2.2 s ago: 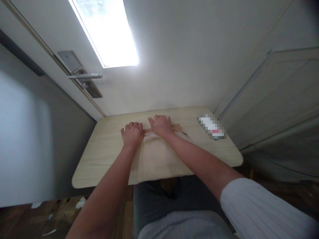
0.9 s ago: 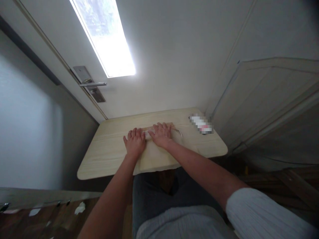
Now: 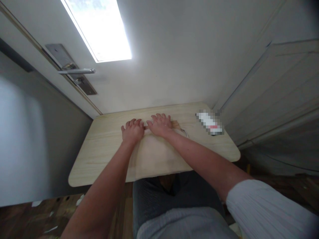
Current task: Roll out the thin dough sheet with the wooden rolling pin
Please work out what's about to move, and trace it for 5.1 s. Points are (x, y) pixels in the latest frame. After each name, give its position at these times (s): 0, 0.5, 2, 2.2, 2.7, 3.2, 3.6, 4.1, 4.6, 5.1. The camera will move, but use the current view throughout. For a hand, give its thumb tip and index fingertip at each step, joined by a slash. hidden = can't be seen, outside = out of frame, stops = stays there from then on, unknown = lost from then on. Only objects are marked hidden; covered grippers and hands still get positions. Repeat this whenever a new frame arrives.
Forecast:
wooden rolling pin: (148, 131) (147, 130) (152, 147) (154, 149) (180, 127) (171, 129) (169, 128) (160, 129) (169, 109) (172, 108)
thin dough sheet: (157, 153) (157, 153) (157, 153) (157, 153) (158, 153) (155, 155) (153, 160) (150, 161) (158, 149) (166, 142)
wooden cutting board: (157, 141) (157, 141) (157, 141) (157, 141) (157, 141) (150, 150) (149, 156) stops
left hand: (142, 123)/(141, 120) (143, 122)/(142, 120) (148, 154)/(144, 144) (143, 158)/(140, 147) (121, 176)/(121, 172) (125, 178)/(127, 181) (116, 183)/(117, 182) (106, 171)/(108, 169) (121, 167)/(122, 164) (137, 166)/(135, 165)
right hand: (148, 121)/(152, 118) (147, 121)/(151, 117) (155, 156)/(156, 143) (157, 153)/(158, 146) (181, 133)/(185, 132) (173, 134)/(175, 134) (171, 132)/(172, 135) (162, 134)/(164, 137) (170, 112)/(173, 116) (173, 112)/(176, 112)

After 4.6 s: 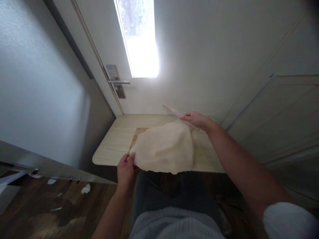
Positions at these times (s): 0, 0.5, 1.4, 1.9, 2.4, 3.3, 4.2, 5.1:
wooden rolling pin: (179, 116) (182, 116) (162, 137) (166, 137) (165, 146) (176, 126) (174, 116) (166, 149)
thin dough sheet: (165, 147) (173, 144) (172, 146) (170, 149) (160, 149) (160, 153) (161, 152) (164, 152)
wooden cutting board: (160, 145) (160, 145) (158, 146) (159, 146) (159, 144) (163, 145) (167, 145) (167, 145)
left hand: (135, 153)/(135, 153) (147, 156)/(145, 155) (146, 154)/(144, 157) (140, 145)/(141, 144) (149, 132)/(146, 128) (151, 132)/(150, 127) (161, 123)/(159, 123) (160, 147)/(161, 140)
right hand: (180, 118)/(182, 122) (183, 119)/(185, 120) (164, 142)/(166, 143) (168, 144)/(170, 144) (168, 154)/(170, 152) (177, 132)/(179, 130) (176, 129)/(175, 127) (167, 149)/(171, 143)

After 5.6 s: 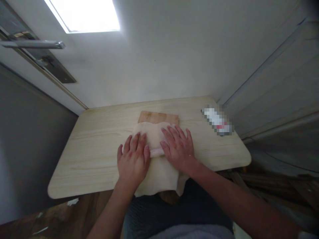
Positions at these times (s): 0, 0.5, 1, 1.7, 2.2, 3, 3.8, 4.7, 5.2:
wooden rolling pin: (157, 153) (155, 144) (158, 157) (154, 137) (158, 156) (162, 146) (158, 133) (166, 155) (162, 146)
left hand: (148, 148)/(146, 135) (147, 135)/(144, 124) (150, 159)/(146, 143) (146, 127)/(144, 118) (153, 157)/(149, 142) (159, 144)/(153, 130) (155, 123)/(152, 115) (162, 166)/(159, 148) (161, 148)/(156, 133)
right hand: (162, 142)/(162, 129) (161, 130)/(163, 119) (166, 152)/(169, 137) (157, 122)/(161, 112) (165, 153)/(167, 138) (167, 144)/(169, 130) (162, 122)/(163, 113) (172, 169)/(177, 149) (166, 149)/(172, 131)

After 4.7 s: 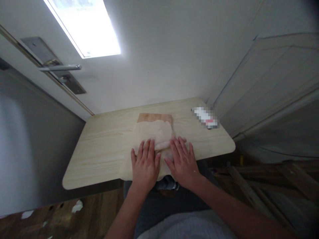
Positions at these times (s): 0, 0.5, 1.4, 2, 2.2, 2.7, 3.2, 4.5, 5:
wooden rolling pin: (161, 146) (158, 139) (152, 128) (161, 138) (162, 140) (157, 134) (156, 132) (157, 137) (157, 137)
left hand: (158, 155)/(155, 140) (156, 140)/(152, 129) (149, 119)/(148, 115) (159, 143)/(156, 132) (159, 146)/(155, 134) (156, 133)/(153, 126) (133, 143)/(134, 142) (126, 169)/(127, 162) (122, 177)/(123, 165)
right hand: (166, 157)/(170, 141) (161, 141)/(165, 127) (153, 119)/(156, 112) (163, 143)/(166, 129) (164, 146)/(167, 132) (159, 133)/(162, 122) (172, 135)/(172, 134) (177, 147)/(177, 151) (180, 157)/(177, 155)

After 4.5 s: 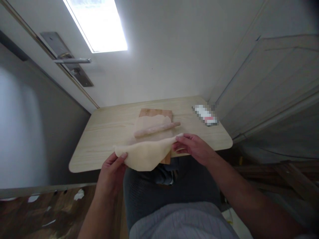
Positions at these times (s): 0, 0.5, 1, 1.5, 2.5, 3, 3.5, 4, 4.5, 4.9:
wooden rolling pin: (157, 129) (157, 129) (157, 129) (159, 128) (158, 125) (156, 121) (156, 121) (157, 123) (155, 118) (154, 117)
left hand: (127, 154)/(128, 149) (123, 161)/(125, 151) (122, 170)/(119, 164) (153, 162)/(153, 148) (153, 120)/(150, 115) (152, 113)/(150, 108) (150, 110)/(149, 109) (151, 117)/(147, 114) (152, 113)/(150, 110) (151, 111)/(149, 109)
right hand: (175, 138)/(175, 142) (177, 147)/(175, 147) (183, 147)/(186, 148) (162, 133)/(163, 129) (163, 120)/(166, 114) (162, 112)/(164, 106) (162, 110)/(164, 107) (161, 120)/(165, 114) (157, 112)/(161, 108) (158, 108)/(159, 104)

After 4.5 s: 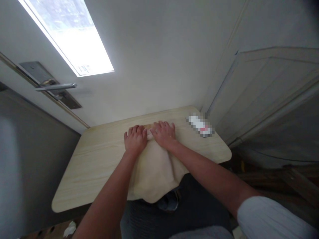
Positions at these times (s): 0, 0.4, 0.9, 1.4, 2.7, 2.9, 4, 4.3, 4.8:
wooden rolling pin: (150, 136) (149, 134) (148, 132) (148, 130) (152, 140) (157, 137) (163, 125) (152, 121) (134, 125)
thin dough sheet: (154, 165) (154, 165) (154, 165) (154, 165) (154, 165) (155, 162) (147, 167) (146, 169) (146, 170)
wooden cutting board: (152, 155) (152, 155) (152, 155) (152, 155) (152, 155) (152, 155) (146, 153) (142, 159) (142, 159)
left hand: (146, 131)/(144, 127) (145, 127)/(143, 125) (144, 125)/(142, 126) (143, 121)/(141, 124) (146, 152)/(136, 144) (155, 160)/(142, 150) (111, 196)/(110, 200) (109, 195)/(104, 198) (117, 198)/(119, 196)
right hand: (152, 129)/(155, 124) (152, 124)/(153, 119) (151, 122)/(154, 121) (148, 118)/(155, 121) (161, 142)/(161, 137) (167, 141)/(167, 137) (165, 141)/(167, 139) (155, 135)/(158, 133) (143, 135)/(143, 132)

